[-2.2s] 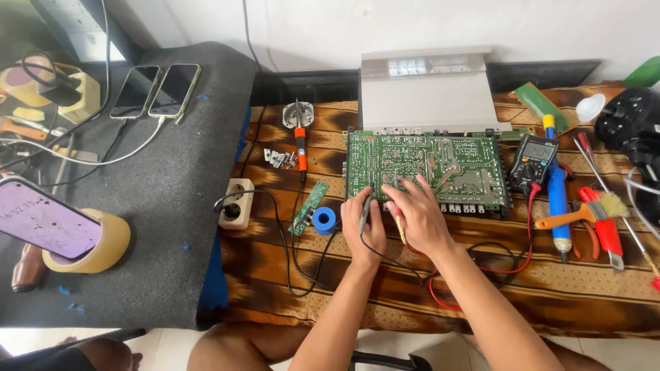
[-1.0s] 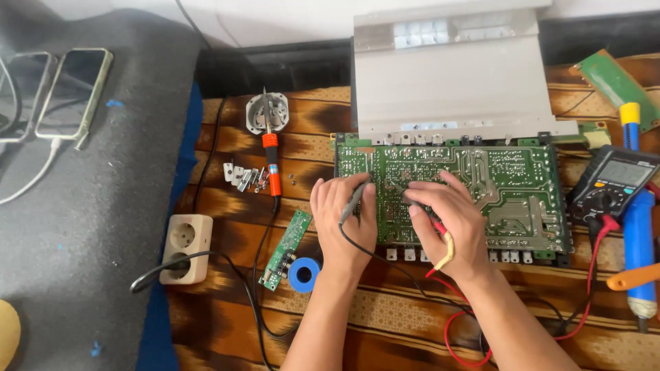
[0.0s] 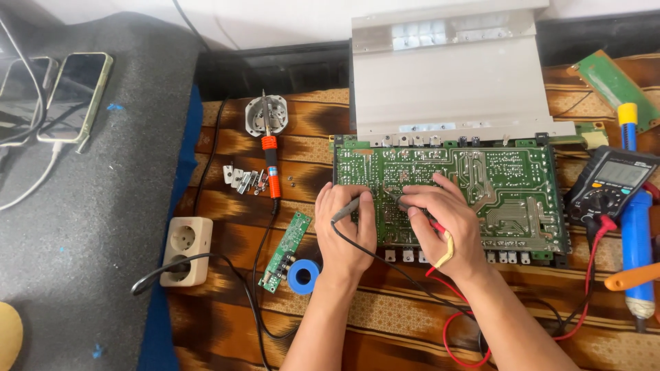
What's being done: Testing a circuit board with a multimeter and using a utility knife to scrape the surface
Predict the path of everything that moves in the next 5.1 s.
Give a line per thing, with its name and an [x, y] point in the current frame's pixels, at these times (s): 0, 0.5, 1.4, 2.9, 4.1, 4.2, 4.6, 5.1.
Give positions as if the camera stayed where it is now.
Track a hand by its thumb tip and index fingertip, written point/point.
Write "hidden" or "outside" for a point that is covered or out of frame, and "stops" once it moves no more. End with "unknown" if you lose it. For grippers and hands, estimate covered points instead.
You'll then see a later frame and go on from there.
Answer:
left hand: [367, 193]/[368, 195] [367, 193]/[370, 195] [371, 192]/[374, 195] [372, 195]/[371, 202] [370, 196]/[373, 206] stops

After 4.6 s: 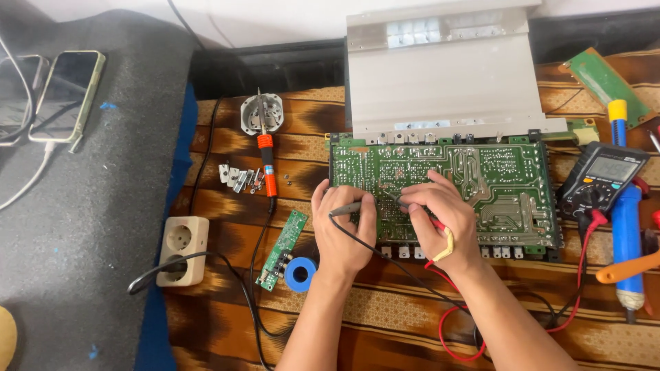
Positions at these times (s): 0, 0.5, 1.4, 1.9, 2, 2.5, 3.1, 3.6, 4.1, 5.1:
black multimeter probe: [349, 209] [347, 213] [347, 211] [341, 209] [335, 208] [352, 200] [357, 198] [354, 197] [354, 198] [336, 207]
red multimeter probe: [434, 221] [432, 227] [437, 209] [447, 200] [444, 201] [443, 213] [403, 198] [407, 200] [407, 202] [473, 201]
left hand: [366, 195]/[368, 204] [367, 199]/[367, 207] [367, 193]/[368, 203] [358, 192]/[358, 186] [352, 188]/[351, 178] [365, 187]/[363, 167] [370, 186]/[367, 164] [369, 182]/[363, 165] [369, 183]/[364, 166] [345, 198]/[331, 175]
right hand: [414, 203]/[402, 204] [412, 208]/[400, 208] [416, 196]/[419, 174] [429, 194]/[430, 171] [424, 196]/[426, 172] [424, 198]/[421, 191] [391, 196]/[388, 173] [394, 196]/[389, 175] [395, 197]/[390, 177] [443, 214]/[474, 162]

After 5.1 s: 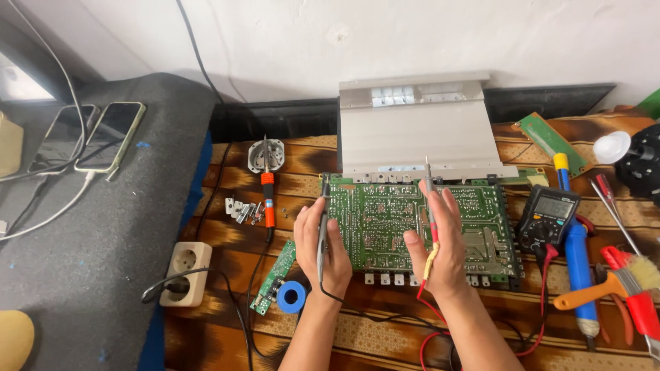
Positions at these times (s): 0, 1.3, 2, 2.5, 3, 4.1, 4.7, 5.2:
black multimeter probe: [323, 229] [338, 226] [338, 226] [336, 225] [332, 225] [328, 229] [323, 227] [321, 227]
red multimeter probe: [432, 225] [390, 235] [379, 239] [378, 239] [383, 242] [398, 260] [401, 254] [405, 262]
left hand: [330, 221]/[319, 202] [352, 214]/[348, 203] [350, 217]/[349, 206] [350, 213]/[348, 205] [342, 213]/[340, 202] [341, 217]/[342, 207] [333, 214]/[334, 203] [331, 213]/[331, 202]
right hand: [410, 236]/[431, 194] [376, 230]/[372, 212] [367, 232]/[367, 211] [364, 229]/[365, 215] [366, 232]/[363, 210] [375, 235]/[371, 241] [383, 235]/[372, 237] [384, 241]/[375, 251]

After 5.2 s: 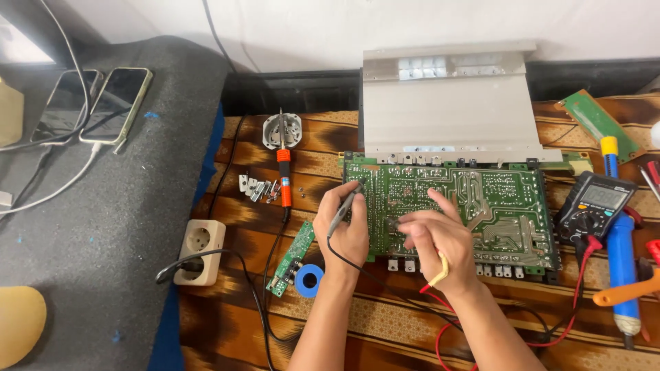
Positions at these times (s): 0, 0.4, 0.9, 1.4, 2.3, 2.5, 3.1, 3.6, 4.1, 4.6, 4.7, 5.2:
black multimeter probe: [343, 209] [340, 212] [353, 220] [354, 219] [353, 218] [352, 218] [347, 219] [352, 217] stops
red multimeter probe: [436, 250] [423, 226] [428, 223] [423, 223] [425, 224] [424, 222] [424, 224] [423, 224] [427, 222] stops
left hand: [355, 195]/[355, 183] [353, 195]/[350, 182] [371, 200]/[371, 205] [365, 198]/[365, 211] [365, 198]/[365, 212] [366, 197]/[365, 212] [361, 196]/[364, 205] [367, 197]/[368, 204] [371, 196]/[371, 203] stops
right hand: [414, 228]/[402, 237] [406, 219]/[403, 202] [412, 216]/[407, 202] [408, 219]/[403, 213] [409, 219]/[405, 214] [409, 217]/[404, 213] [406, 217]/[403, 208] [405, 216]/[402, 209] [411, 216]/[408, 208] stops

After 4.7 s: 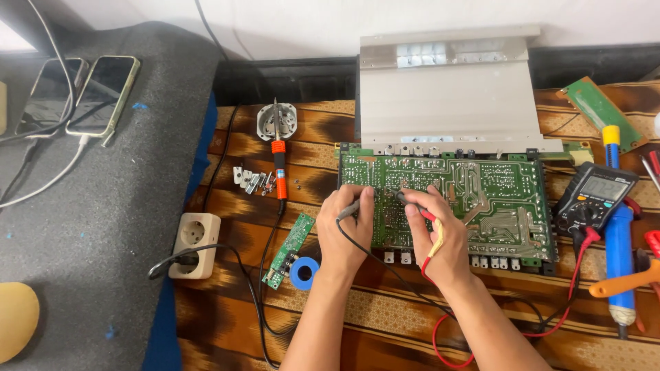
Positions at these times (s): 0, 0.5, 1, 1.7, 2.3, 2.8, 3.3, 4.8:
black multimeter probe: [350, 210] [351, 208] [344, 212] [345, 211] [345, 210] [345, 205] [342, 204] [390, 251]
red multimeter probe: [425, 214] [424, 214] [418, 216] [419, 215] [418, 214] [423, 218] [427, 222] [414, 250]
left hand: [368, 189]/[368, 195] [370, 188]/[368, 195] [362, 187]/[363, 189] [361, 187]/[364, 188] [362, 187]/[365, 187] [364, 187]/[357, 182] [359, 189]/[351, 184] [417, 226]/[416, 209]
right hand: [410, 208]/[405, 202] [410, 207]/[405, 202] [400, 209]/[395, 200] [402, 207]/[394, 199] [399, 207]/[395, 199] [404, 210]/[397, 206] [407, 214]/[400, 215] unknown

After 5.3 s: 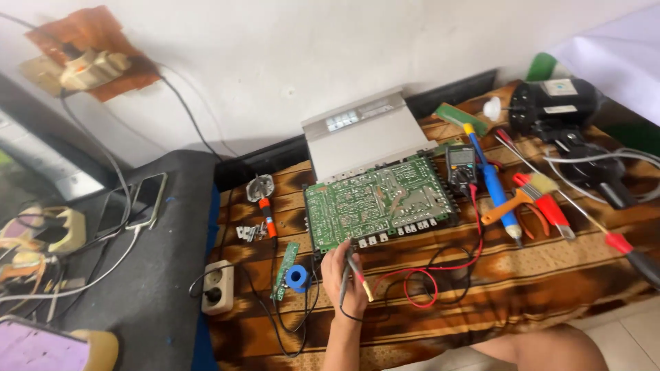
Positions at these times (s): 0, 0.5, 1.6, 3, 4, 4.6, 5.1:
black multimeter probe: [345, 276] [338, 280] [340, 277] [340, 290] [332, 289] [333, 285] [343, 284]
red multimeter probe: [358, 273] [350, 277] [351, 274] [349, 291] [340, 285] [341, 282] [353, 281]
orange-handled paintbrush: [521, 198] [521, 198] [473, 187] [366, 195] [411, 203] [443, 207] [520, 198]
left hand: [354, 256]/[349, 242] [347, 259]/[341, 247] [347, 261]/[343, 248] [348, 268]/[348, 257] [340, 266]/[341, 254] [341, 263]/[342, 252] [355, 262]/[352, 250]

